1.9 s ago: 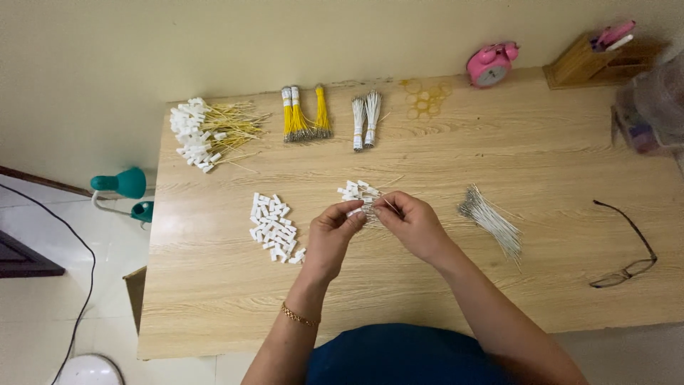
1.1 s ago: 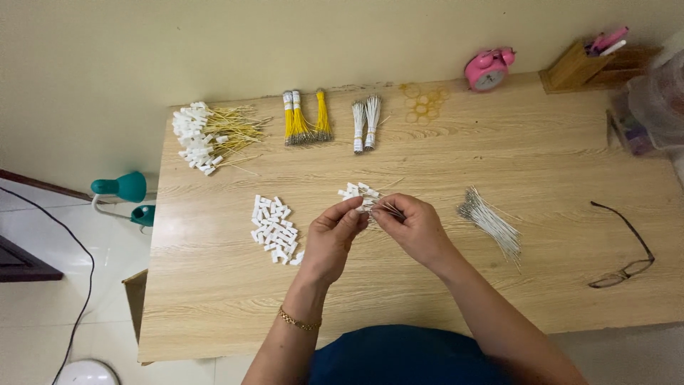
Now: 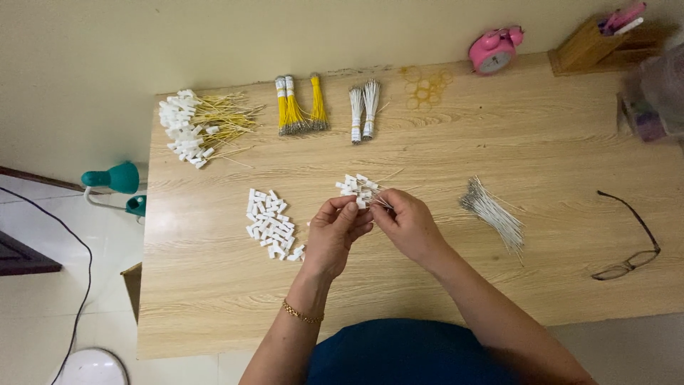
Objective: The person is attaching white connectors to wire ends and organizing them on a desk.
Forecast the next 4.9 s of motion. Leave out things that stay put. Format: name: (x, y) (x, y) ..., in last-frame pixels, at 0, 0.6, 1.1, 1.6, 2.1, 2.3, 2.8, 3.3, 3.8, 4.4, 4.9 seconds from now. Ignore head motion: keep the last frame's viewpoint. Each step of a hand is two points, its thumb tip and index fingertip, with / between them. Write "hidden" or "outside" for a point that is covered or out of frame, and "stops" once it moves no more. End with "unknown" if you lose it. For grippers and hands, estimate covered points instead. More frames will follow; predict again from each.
small bunch of white wires: (383, 202) (371, 194) (378, 191) (382, 199) (390, 203) (387, 202) (383, 206) (379, 206) (381, 199) (382, 192) (377, 199)
white plastic connector: (309, 224) (309, 224) (309, 224) (309, 224) (309, 224) (309, 224) (309, 224) (309, 224) hidden hidden (356, 199)
left hand: (351, 205)/(356, 200) (322, 225)/(314, 213) (325, 242)/(321, 238) (351, 203)/(355, 197) (349, 202)/(357, 197) (351, 202)/(358, 198) (350, 202)/(357, 200) (353, 203)/(357, 204) (346, 210)/(343, 206) (335, 213)/(333, 211) (347, 203)/(352, 195)
right hand: (373, 208)/(376, 205) (366, 198)/(367, 194) (381, 193)/(374, 182) (379, 202)/(374, 199) (378, 207)/(378, 202) (377, 208)/(378, 201) (376, 211)/(374, 203) (372, 209)/(375, 205) (364, 208)/(364, 207) (377, 199)/(376, 189) (375, 203)/(374, 200)

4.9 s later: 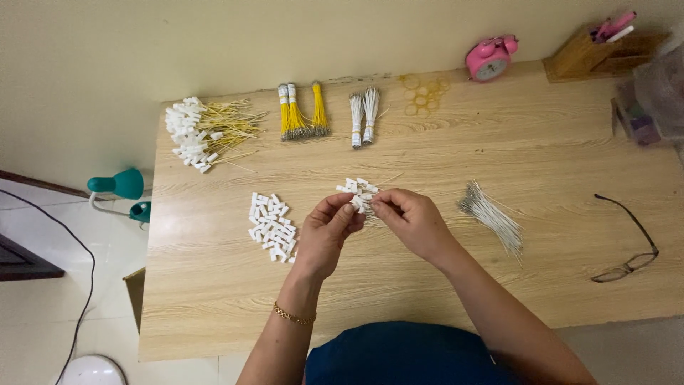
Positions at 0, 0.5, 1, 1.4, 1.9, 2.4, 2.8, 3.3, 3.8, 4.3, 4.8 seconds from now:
thick bunch of white wires with metal tips: hidden hidden hidden hidden hidden hidden (485, 199) (502, 182) (533, 152) (461, 190) (391, 227)
left hand: (347, 207)/(352, 199) (348, 209)/(355, 204) (348, 210)/(356, 207) (349, 209)/(356, 206) (354, 207)/(359, 206) (349, 209)/(346, 201) (318, 262)/(309, 245) (313, 257)/(308, 246) (310, 259)/(304, 247) (383, 212)/(391, 202) (312, 255)/(305, 246)
right hand: (375, 207)/(374, 204) (375, 213)/(376, 210) (372, 215)/(377, 215) (375, 210)/(379, 209) (370, 210)/(374, 209) (376, 200)/(377, 200) (480, 203)/(494, 194) (502, 186)/(509, 183) (533, 162)/(530, 159) (386, 246)/(387, 245) (383, 235)/(387, 237)

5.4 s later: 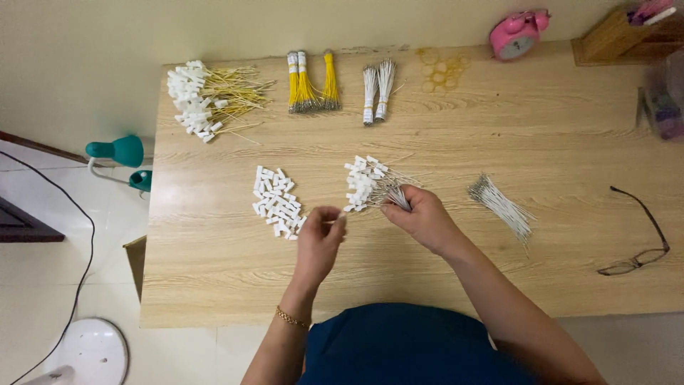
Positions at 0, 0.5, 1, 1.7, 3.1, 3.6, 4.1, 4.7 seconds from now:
white plastic connector: (342, 215) (361, 196) (367, 198) (370, 200) hidden hidden hidden hidden
left hand: (342, 220)/(340, 215) (345, 193)/(351, 187) (353, 198)/(355, 185) (361, 199)/(366, 192) (343, 199)/(344, 194) (364, 201)/(374, 191) (361, 201)/(361, 182) (365, 205)/(366, 187)

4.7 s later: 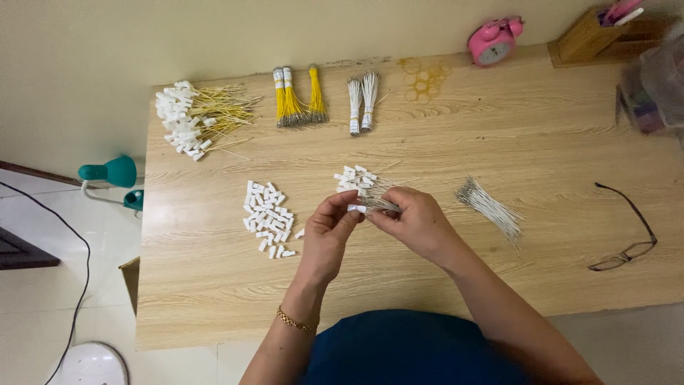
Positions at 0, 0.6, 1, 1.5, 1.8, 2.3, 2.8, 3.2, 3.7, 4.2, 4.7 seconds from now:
thick bunch of white wires with metal tips: (383, 203) (378, 198) (409, 177) (397, 190) (391, 197) (384, 200) (387, 200) (383, 203) (379, 204) stops
white plastic connector: (357, 209) (358, 206) (348, 208) (355, 236) stops
white plastic connector: (299, 233) (299, 233) (299, 233) hidden hidden hidden (355, 203) (351, 204) (358, 206) (357, 204) hidden
left hand: (356, 212)/(356, 195) (358, 210)/(356, 194) (355, 209)/(353, 199) (303, 234)/(299, 229) (315, 228)/(312, 216) (358, 208)/(362, 207) (353, 205)/(358, 200) (339, 201)/(345, 195) (347, 204)/(350, 198) (348, 204)/(351, 200) (306, 241)/(303, 228)
right hand: (370, 216)/(379, 212) (370, 209)/(374, 207) (404, 180)/(401, 183) (392, 199)/(396, 207) (382, 207)/(381, 208) (374, 208)/(376, 211) (373, 209)/(372, 206) (371, 211)/(374, 212) (369, 211)/(370, 206) (368, 208)/(376, 211) (370, 210)/(372, 211)

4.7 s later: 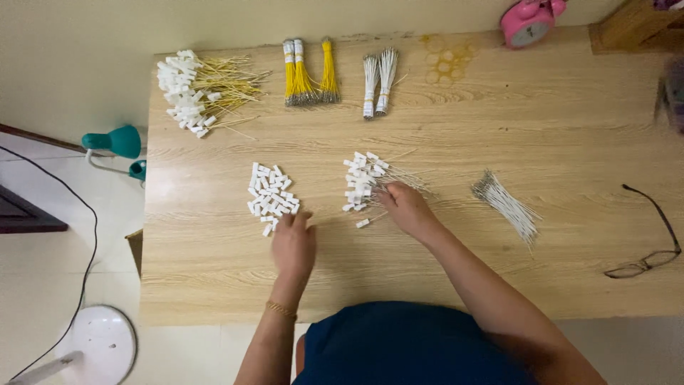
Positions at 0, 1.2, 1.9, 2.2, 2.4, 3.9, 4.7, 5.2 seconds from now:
thick bunch of white wires with metal tips: (384, 190) (397, 192) (399, 194) (396, 194) (397, 196) (385, 192) (403, 185) (401, 187)
left hand: (311, 228)/(308, 215) (360, 200)/(365, 193) (353, 200)/(356, 189) (354, 200)/(358, 189) (353, 200)/(356, 189) (358, 200)/(361, 192) (297, 213)/(291, 209) (302, 211)/(298, 200)
right hand: (379, 198)/(380, 200) (381, 201)/(383, 198) (383, 202)/(382, 196) (384, 202)/(383, 195) (384, 203)/(384, 197) (376, 196)/(378, 193) (400, 192)/(401, 198) (388, 194)/(386, 197)

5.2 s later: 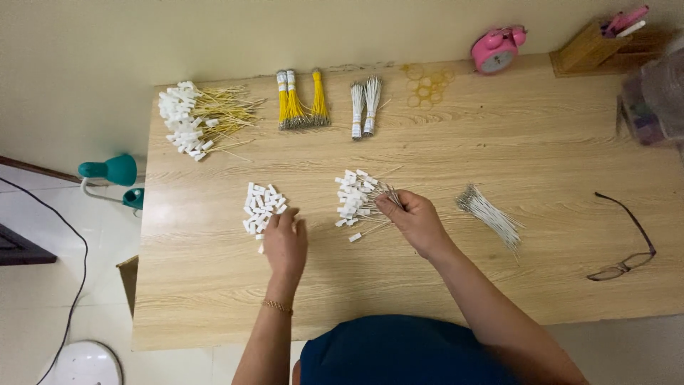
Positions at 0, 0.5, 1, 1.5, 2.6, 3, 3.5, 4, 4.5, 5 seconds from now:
thick bunch of white wires with metal tips: (392, 196) (390, 198) (383, 200) (380, 204) (378, 203) (375, 202) (402, 187) (384, 206) (381, 202) (380, 202)
left hand: (298, 222)/(295, 212) (349, 210)/(349, 190) (347, 209)/(357, 200) (346, 210)/(358, 201) (349, 205)/(355, 203) (350, 206)/(354, 205) (301, 237)/(294, 229) (318, 226)/(311, 222) (354, 209)/(362, 206) (358, 209)/(363, 203)
right hand: (380, 202)/(378, 205) (376, 205)/(375, 203) (376, 210)/(378, 200) (373, 212)/(377, 205) (374, 211)/(375, 203) (372, 209)/(377, 209) (399, 194)/(400, 193) (375, 214)/(374, 217) (373, 210)/(370, 210) (371, 208)/(373, 208)

